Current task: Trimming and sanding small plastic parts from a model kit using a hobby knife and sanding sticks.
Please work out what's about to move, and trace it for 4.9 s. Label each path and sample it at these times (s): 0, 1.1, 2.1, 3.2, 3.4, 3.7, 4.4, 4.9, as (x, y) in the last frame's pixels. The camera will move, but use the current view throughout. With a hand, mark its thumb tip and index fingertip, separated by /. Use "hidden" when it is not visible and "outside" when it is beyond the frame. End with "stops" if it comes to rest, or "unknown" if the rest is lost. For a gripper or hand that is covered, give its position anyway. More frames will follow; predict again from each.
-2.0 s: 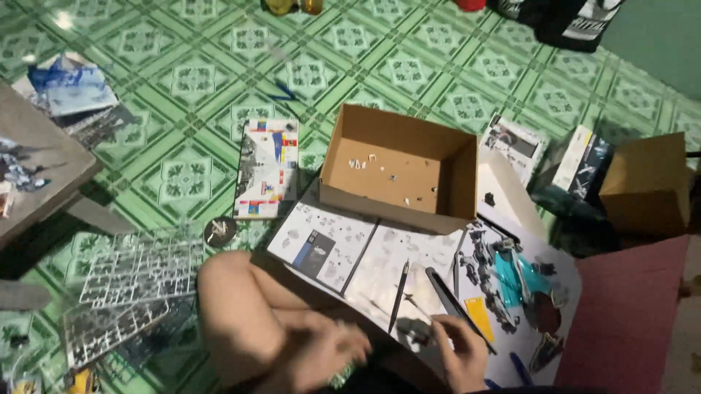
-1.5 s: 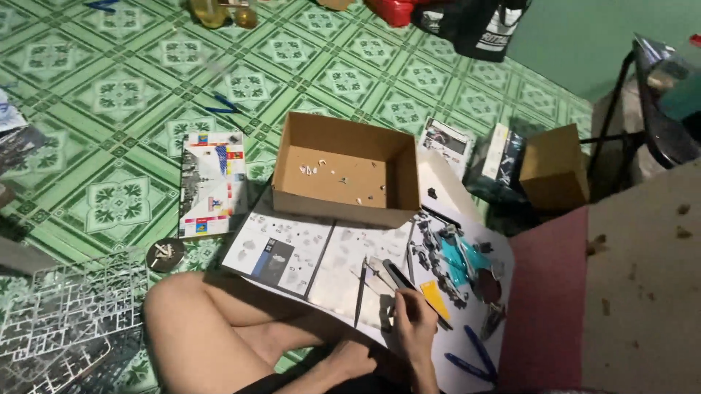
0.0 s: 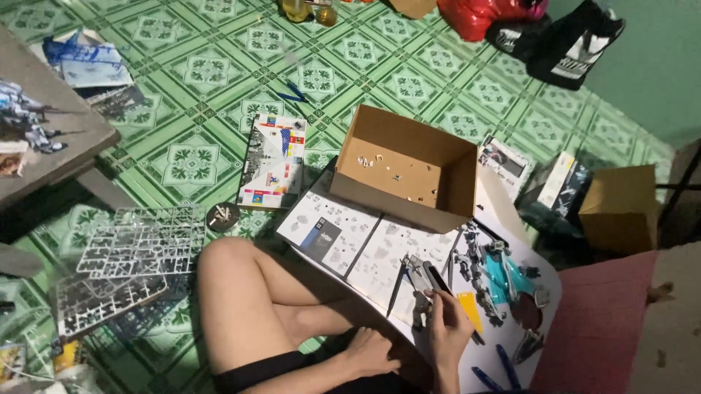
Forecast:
long white and grey model sword part: (417, 276) (413, 307) (369, 308) (364, 315) (364, 302) (337, 282) (338, 268) (363, 258)
left hand: (398, 362)/(379, 354) (373, 348)/(372, 356) (375, 307)/(374, 317) (367, 313)/(368, 321) (361, 304)/(364, 310) (354, 285)/(357, 293) (354, 282)/(358, 267) (367, 265)/(372, 259)
right hand: (434, 299)/(431, 293) (428, 317)/(428, 312) (389, 330)/(389, 321) (381, 331)/(379, 324) (393, 313)/(390, 302) (403, 293)/(403, 281) (396, 295)/(400, 268) (405, 302)/(402, 283)

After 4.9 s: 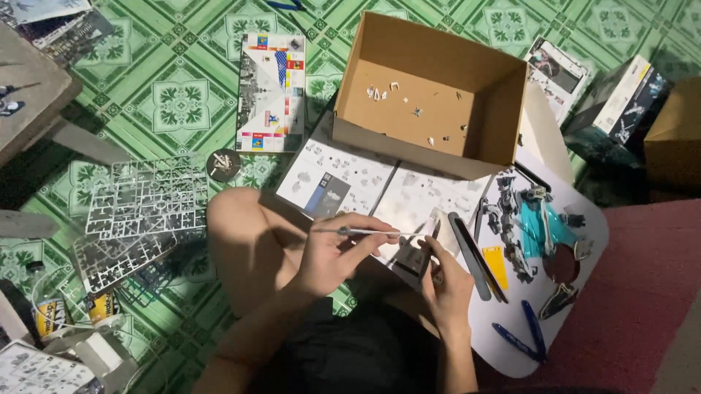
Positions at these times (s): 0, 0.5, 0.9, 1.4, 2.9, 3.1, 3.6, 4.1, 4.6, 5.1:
long white and grey model sword part: (378, 232) (386, 253) (395, 254) (399, 248) (417, 256) (399, 258) (396, 249) (416, 254) (414, 254) (427, 251)
black hobby knife: (428, 254) (445, 277) (454, 290) (497, 321) (458, 310) (447, 293) (452, 299) (453, 308) (451, 308) (470, 303)
left hand: (384, 240)/(389, 232) (397, 253)/(396, 251) (401, 256)/(398, 251) (403, 257)/(402, 243) (424, 261)/(415, 254) (421, 258)/(412, 253) (418, 257)/(406, 254) (420, 254)/(417, 253) (425, 255)/(423, 250) (420, 258)/(416, 243)
right hand: (429, 260)/(426, 239) (440, 262)/(441, 239) (448, 261)/(450, 244) (480, 296)/(479, 284) (441, 286)/(443, 273) (437, 282)/(440, 268) (440, 277)/(444, 265) (435, 284)/(439, 271) (429, 281)/(433, 270) (460, 292)/(455, 269)

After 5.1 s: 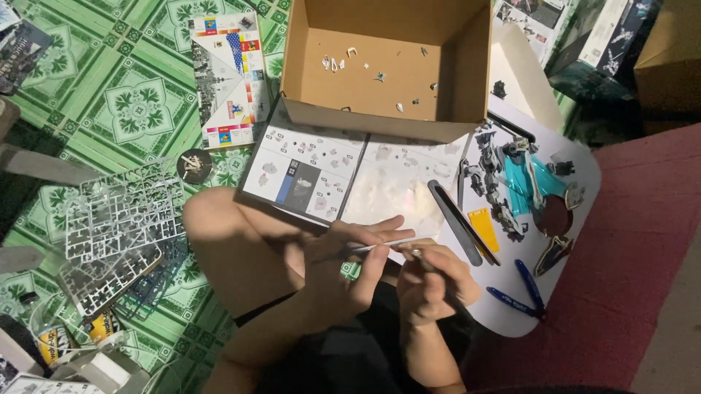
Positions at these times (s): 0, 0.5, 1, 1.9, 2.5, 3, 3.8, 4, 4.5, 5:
long white and grey model sword part: (389, 243) (387, 249) (384, 255) (367, 251) (391, 242) (404, 245) (403, 254) (406, 252) stops
black hobby knife: (447, 289) (463, 276) (470, 295) (447, 286) (477, 283) (455, 307) (459, 304) (450, 310) (441, 305) (465, 303)
left hand: (384, 251)/(376, 237) (404, 262)/(393, 245) (379, 250)/(379, 250) (379, 259)/(382, 249) (389, 247)/(388, 243) (395, 256)/(392, 247) (400, 263)/(399, 254) (402, 263)/(398, 256) (404, 267)/(400, 260) (400, 261)/(397, 254)
right hand: (433, 280)/(427, 255) (425, 249)/(447, 241) (428, 255)/(444, 259) (408, 253)/(425, 246) (430, 251)/(452, 246) (438, 283)/(435, 270) (434, 282)/(436, 273) (422, 281)/(432, 274) (420, 284)/(432, 276) (454, 285)/(453, 266)

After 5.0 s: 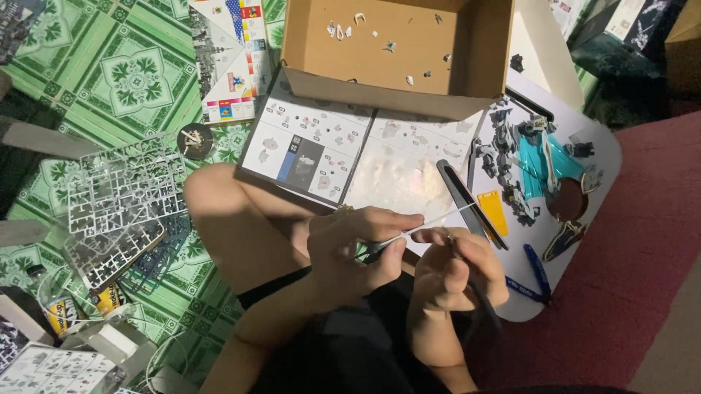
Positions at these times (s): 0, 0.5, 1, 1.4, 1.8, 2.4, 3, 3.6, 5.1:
long white and grey model sword part: (414, 230) (381, 210) (342, 204) (296, 196) (307, 205) (307, 207) (352, 214) (389, 211) (434, 219)
black hobby knife: (474, 283) (486, 236) (471, 225) (401, 310) (387, 298) (414, 266) (442, 232) (511, 260) (480, 264)
left hand: (405, 241)/(402, 234) (384, 223)/(383, 212) (343, 212)/(342, 200) (304, 203)/(306, 191) (323, 209)/(321, 200) (323, 213)/(323, 198) (362, 223)/(363, 213) (384, 222)/(378, 211) (416, 235)/(426, 225)
right hand: (463, 265)/(462, 244) (436, 204)/(450, 189) (419, 195)/(431, 179) (385, 297)/(378, 310) (402, 298)/(390, 299) (396, 240)/(376, 227) (394, 213)/(397, 227) (503, 212)/(506, 198) (454, 243)/(450, 232)

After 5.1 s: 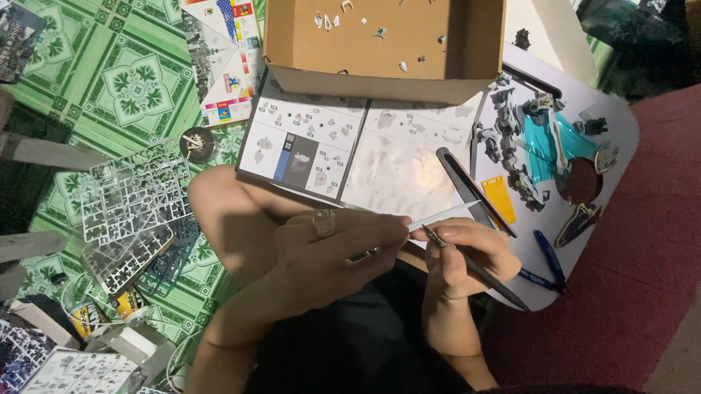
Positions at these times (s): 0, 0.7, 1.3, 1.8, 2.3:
black hobby knife: (476, 269) (477, 269) (473, 271) (455, 281) (436, 285)
left hand: (399, 241)/(407, 232) (401, 245)/(410, 234) (398, 248)/(404, 237) (389, 246)/(394, 223) (402, 259)/(406, 238)
right hand: (447, 247)/(445, 234) (447, 247)/(440, 237) (445, 251)/(438, 239) (429, 251)/(439, 242) (409, 253)/(429, 246)

